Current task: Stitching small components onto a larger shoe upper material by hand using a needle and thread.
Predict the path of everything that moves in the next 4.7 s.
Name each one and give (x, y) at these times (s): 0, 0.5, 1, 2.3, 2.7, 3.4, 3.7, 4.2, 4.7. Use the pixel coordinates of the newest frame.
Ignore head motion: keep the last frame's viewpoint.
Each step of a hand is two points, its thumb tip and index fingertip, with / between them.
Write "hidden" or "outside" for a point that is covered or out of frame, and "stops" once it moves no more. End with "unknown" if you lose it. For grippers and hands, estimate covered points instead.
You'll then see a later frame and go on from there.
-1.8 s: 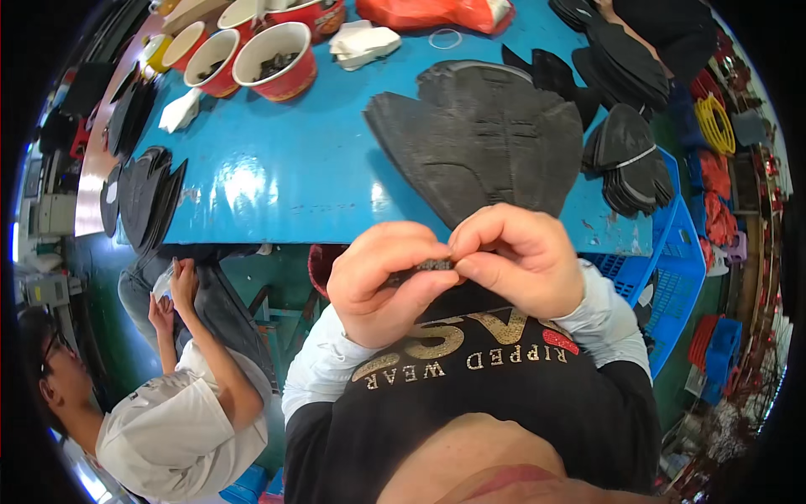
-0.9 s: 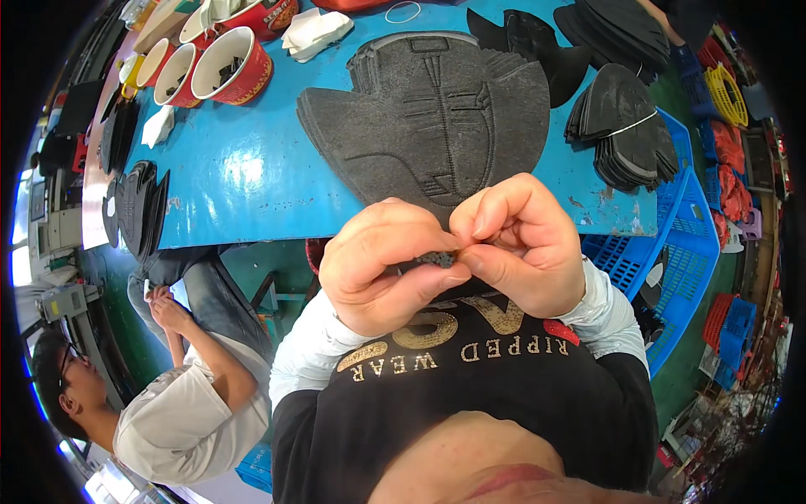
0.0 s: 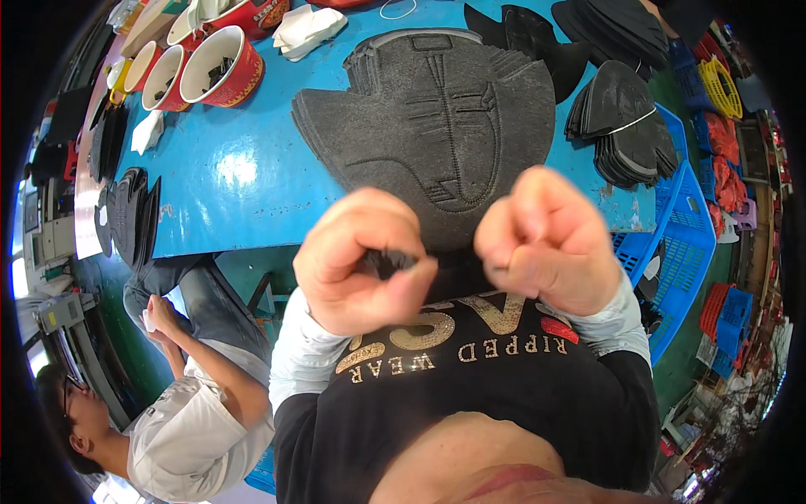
bundle of small black strips: (388, 261) hidden hidden (429, 281) hidden hidden hidden hidden hidden
left hand: (431, 261)/(416, 250) (437, 195)/(445, 158) (451, 169)/(466, 130) (454, 272)/(453, 254) (400, 192)/(409, 171) (408, 178)/(426, 138) (390, 174)/(418, 133) (382, 174)/(412, 137) (355, 201)/(351, 163)
right hand: (504, 270)/(532, 224) (493, 125)/(504, 116) (513, 142)/(499, 126) (471, 278)/(493, 246) (477, 142)/(478, 135) (475, 139)/(462, 122) (466, 147)/(455, 136) (470, 145)/(455, 134) (468, 261)/(455, 213)

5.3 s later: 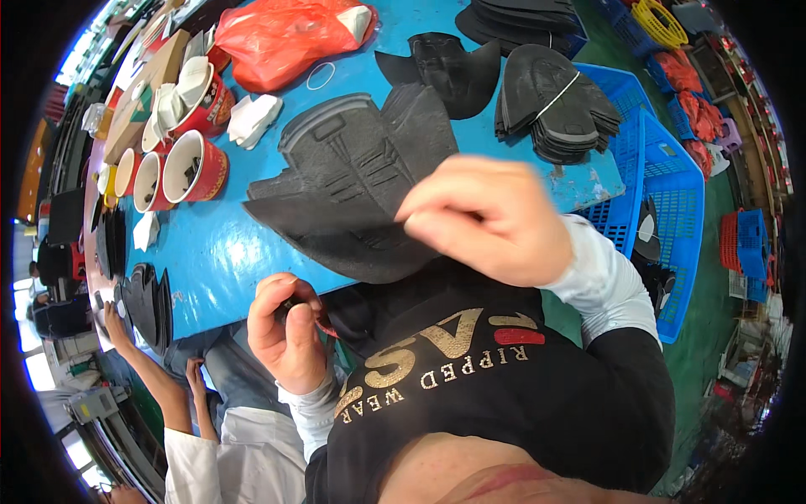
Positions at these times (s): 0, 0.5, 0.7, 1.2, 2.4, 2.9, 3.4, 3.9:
dark grey fabric shoe upper: (359, 233) (436, 60) stops
bundle of small black strips: (290, 306) (325, 285) (326, 267) (321, 289) hidden hidden hidden hidden
left hand: (304, 308)/(288, 274) (339, 294)/(311, 263) (347, 279)/(317, 252) (351, 290)/(321, 274) (388, 297)/(373, 278) (347, 251)/(355, 224) (360, 233)/(375, 193) (368, 211)/(379, 176)
right hand: (419, 232)/(412, 218) (463, 86)/(460, 90) (468, 99)/(476, 87) (366, 276)/(347, 263) (397, 280)/(404, 249) (406, 171)/(407, 154) (405, 163)/(405, 145) (420, 159)/(410, 151)

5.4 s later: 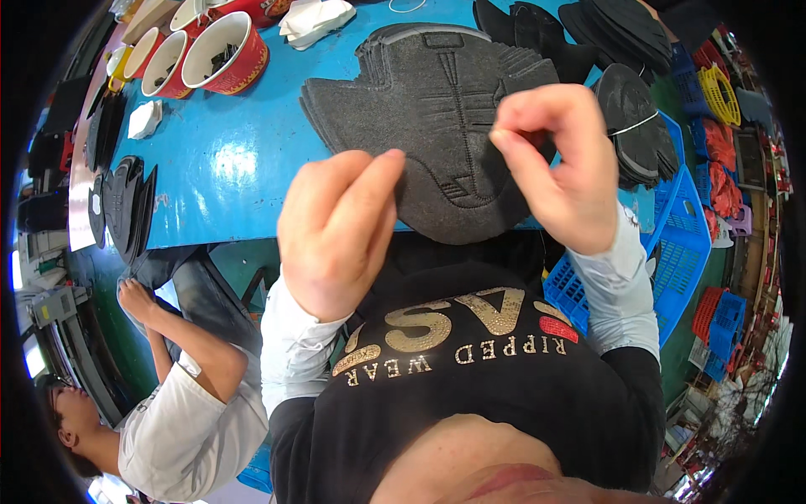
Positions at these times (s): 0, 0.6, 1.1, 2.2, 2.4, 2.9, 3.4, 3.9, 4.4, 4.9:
left hand: (376, 201)/(392, 161) (406, 172)/(434, 129) (410, 169)/(437, 129) (331, 159)/(321, 132) (430, 147)/(431, 123) (426, 126)/(424, 115) (426, 127)/(425, 116) (390, 178)/(432, 133) (268, 135)/(270, 115) (307, 166)/(310, 144)
right hand: (501, 140)/(518, 122) (470, 133)/(466, 121) (481, 143)/(460, 129) (515, 136)/(508, 126) (490, 143)/(481, 130) (489, 142)/(479, 117) (484, 152)/(466, 131) (481, 155)/(462, 134) (536, 168)/(535, 152) (542, 178)/(539, 169)

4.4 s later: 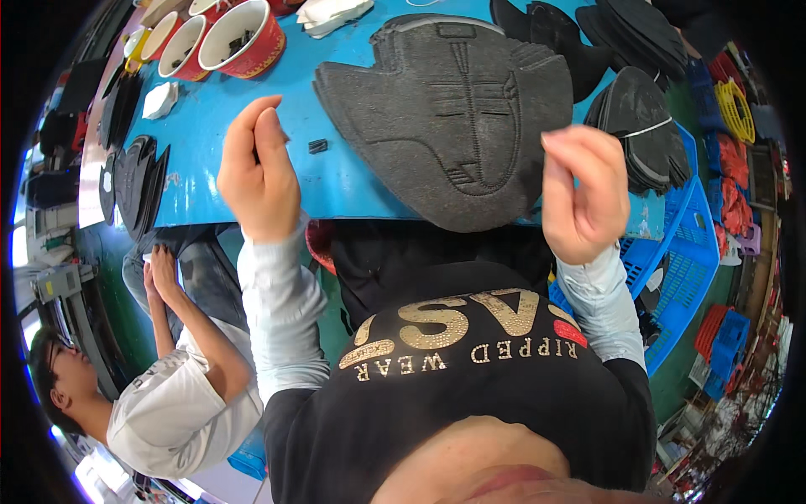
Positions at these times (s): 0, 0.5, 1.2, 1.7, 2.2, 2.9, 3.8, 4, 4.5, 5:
bundle of small black strips: (317, 146) (321, 143) (289, 151) stops
smaller bunch of black strips: hidden hidden (454, 206) (472, 216) hidden hidden hidden hidden hidden hidden
left hand: (279, 116)/(283, 97) (317, 151)/(321, 129) (465, 218)/(461, 190) (476, 228)/(475, 188) (408, 186)/(432, 143) (400, 162)/(436, 115) (458, 130)/(488, 100) (454, 133)/(481, 100) (455, 136)/(482, 101) (452, 224)/(460, 200)
right hand: (544, 160)/(542, 141) (550, 169)/(546, 158) (476, 206)/(488, 193) (484, 217)/(508, 194) (541, 153)/(574, 136) (505, 112)/(531, 103) (508, 104)/(515, 93) (506, 103)/(515, 95) (520, 111)/(509, 102) (464, 234)/(476, 214)

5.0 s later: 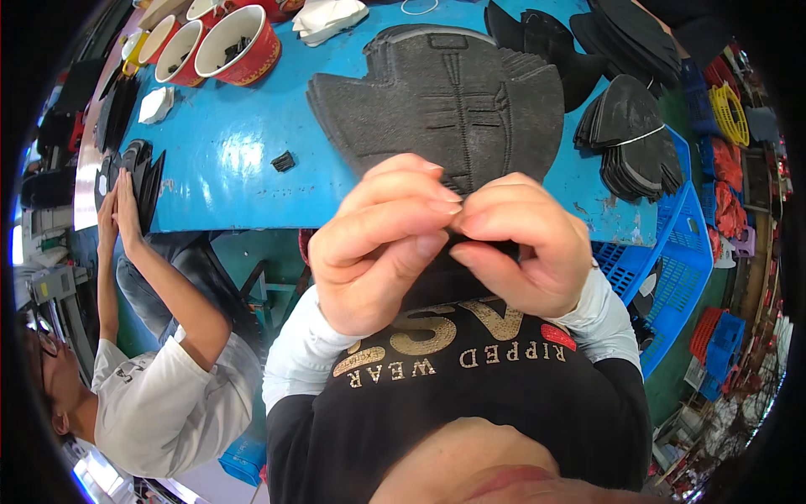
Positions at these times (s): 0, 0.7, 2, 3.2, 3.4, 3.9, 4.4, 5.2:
left hand: (443, 238)/(451, 215) (453, 254)/(462, 219) (471, 247)/(475, 237) (404, 168)/(436, 128) (431, 141)/(453, 104) (449, 138)/(471, 102) (425, 147)/(452, 107) (464, 263)/(471, 238)
right hand: (454, 247)/(466, 229) (452, 225)/(485, 205) (501, 237)/(524, 193) (498, 108)/(503, 91) (497, 111)/(497, 92) (509, 111)/(499, 92) (547, 135)/(539, 111) (478, 251)/(481, 212)

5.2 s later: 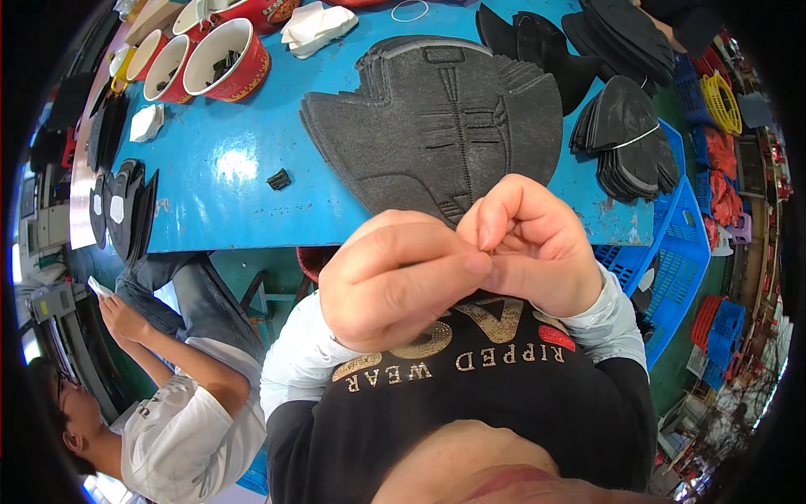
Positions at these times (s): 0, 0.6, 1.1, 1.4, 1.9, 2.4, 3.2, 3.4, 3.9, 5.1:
bundle of small black strips: (278, 180) (278, 180) (278, 180) (278, 180) (278, 180) (278, 180) (278, 180) (278, 180) (339, 237) hidden
smaller bunch of black strips: hidden hidden hidden hidden hidden (446, 219) (323, 192) (302, 188) (302, 188) hidden
left hand: (467, 284)/(475, 264) (386, 185)/(404, 159) (393, 175)/(422, 130) (396, 176)/(425, 129) (432, 259)/(428, 240) (445, 250)/(430, 221) (316, 192)/(306, 156) (286, 190)/(268, 152) (352, 257)/(335, 232) (377, 181)/(403, 143)
right hand: (482, 273)/(484, 236) (476, 129)/(481, 121) (464, 130)/(454, 115) (475, 143)/(461, 131) (447, 250)/(449, 243) (453, 240)/(481, 222) (465, 240)/(488, 224) (457, 251)/(471, 247) (414, 247)/(418, 220) (465, 118)/(462, 109)

